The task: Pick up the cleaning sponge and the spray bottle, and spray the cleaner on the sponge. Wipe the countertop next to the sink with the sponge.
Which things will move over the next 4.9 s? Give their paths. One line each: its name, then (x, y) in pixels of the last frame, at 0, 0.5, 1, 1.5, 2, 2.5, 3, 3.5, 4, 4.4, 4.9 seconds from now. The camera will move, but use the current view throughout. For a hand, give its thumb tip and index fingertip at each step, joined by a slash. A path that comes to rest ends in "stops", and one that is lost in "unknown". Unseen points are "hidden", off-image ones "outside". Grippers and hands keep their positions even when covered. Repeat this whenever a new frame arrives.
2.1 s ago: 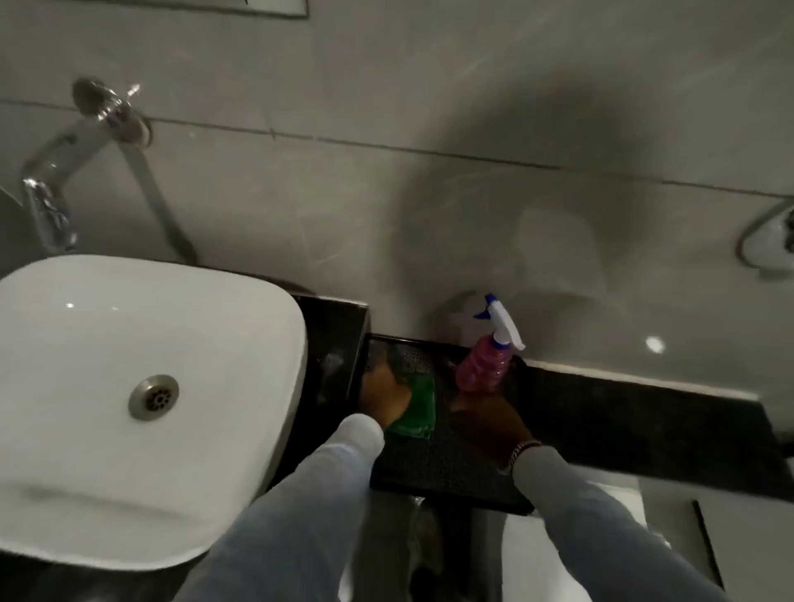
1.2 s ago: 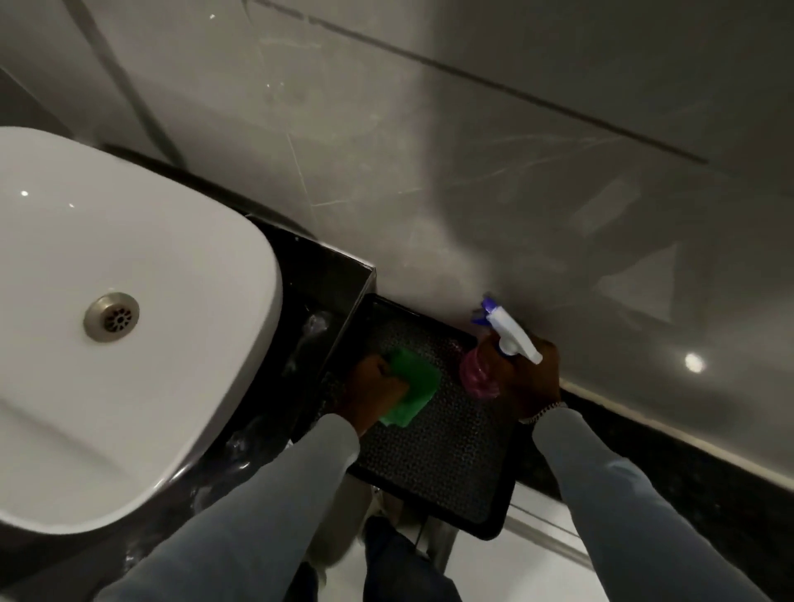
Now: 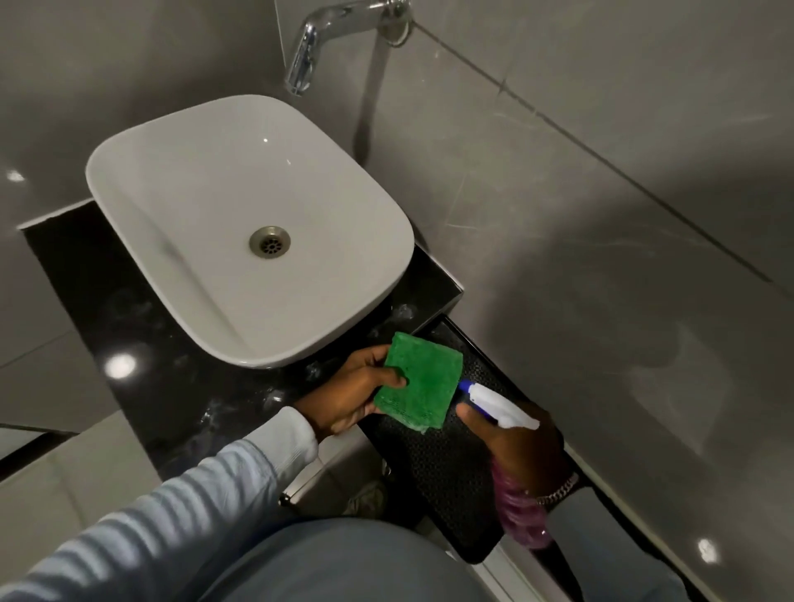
green cleaning sponge cloth: (419, 381) (425, 387) (422, 387) (425, 388) (426, 377) (440, 373) (439, 369) (432, 376) (448, 347) (397, 313) (422, 295)
pink spray bottle: (514, 478) (538, 433) (527, 436) (525, 451) (515, 456) (510, 461) (504, 461) (521, 425) (538, 431) stops
left hand: (403, 387)/(422, 359) (410, 393)/(422, 366) (408, 396)/(420, 364) (411, 397)/(423, 364) (409, 386)/(421, 353) (423, 382)/(434, 346) (423, 376)/(435, 341) (417, 376)/(422, 347) (415, 359)/(421, 328) (271, 329)/(269, 291) (262, 312)/(261, 256)
right hand: (458, 413)/(458, 408) (452, 416)/(493, 416) (452, 426)/(496, 424) (450, 430)/(496, 435) (483, 419)/(481, 400) (452, 416)/(481, 422) (460, 413)/(480, 417) (536, 385)/(555, 383) (445, 354)/(460, 342) (379, 333)/(406, 320) (426, 307)/(422, 288)

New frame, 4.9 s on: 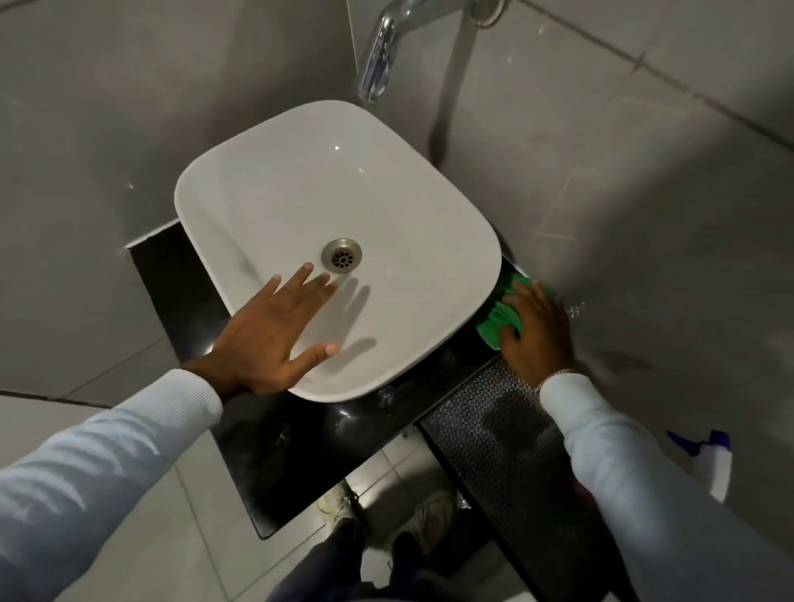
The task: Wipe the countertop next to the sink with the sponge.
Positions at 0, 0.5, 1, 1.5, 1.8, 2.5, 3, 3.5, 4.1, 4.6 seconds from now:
green cleaning sponge cloth: (506, 315) (488, 347) (402, 414) (387, 425) (403, 417) (369, 442) (299, 466) (229, 391) (221, 331) (269, 465)
left hand: (334, 343)/(333, 279) (312, 321)/(320, 260) (308, 335)/(325, 262) (306, 339)/(325, 267) (311, 337)/(325, 263) (241, 274)/(268, 208) (211, 247)/(257, 194) (208, 246)/(255, 194) (218, 237)/(254, 181) (221, 235)/(251, 177)
right hand: (511, 331)/(506, 307) (471, 337)/(481, 321) (376, 397)/(417, 371) (366, 405)/(407, 383) (378, 393)/(421, 375) (356, 406)/(402, 411) (286, 442)/(331, 450) (208, 384)/(251, 364) (192, 303)/(234, 294) (248, 450)/(293, 441)

